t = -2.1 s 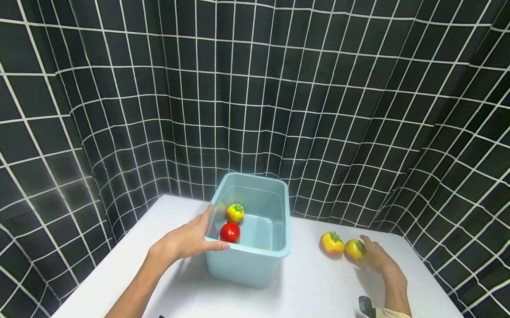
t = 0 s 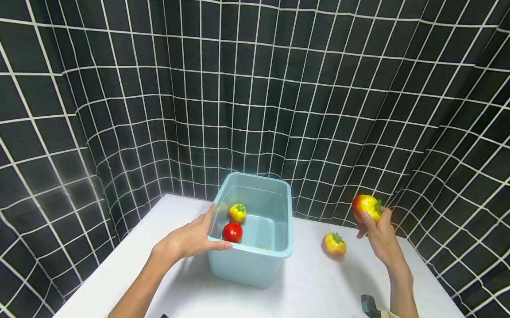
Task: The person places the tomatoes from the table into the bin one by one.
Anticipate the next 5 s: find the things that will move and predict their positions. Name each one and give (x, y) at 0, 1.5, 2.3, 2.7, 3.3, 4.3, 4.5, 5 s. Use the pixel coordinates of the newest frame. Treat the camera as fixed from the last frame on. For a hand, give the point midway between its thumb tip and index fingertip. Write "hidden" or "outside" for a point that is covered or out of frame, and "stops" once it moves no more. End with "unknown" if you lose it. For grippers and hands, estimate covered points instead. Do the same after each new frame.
yellow-red tomato with green stem: (367, 208) (264, 218) stops
yellow-red tomato with green stem: (334, 246) (334, 246) (334, 246) (334, 246) (334, 246) (333, 244) (334, 244) (338, 231)
right hand: (373, 210) (288, 219) (321, 209) (339, 212) (352, 222) (343, 242) (342, 244) (342, 232)

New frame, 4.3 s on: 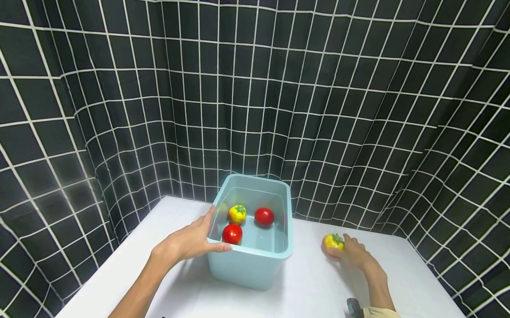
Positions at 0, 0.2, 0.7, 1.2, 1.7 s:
yellow-red tomato with green stem: (333, 245) (333, 245) (337, 232) (322, 214) (282, 216)
right hand: (343, 242) (342, 245) (341, 232) (332, 211) (292, 214)

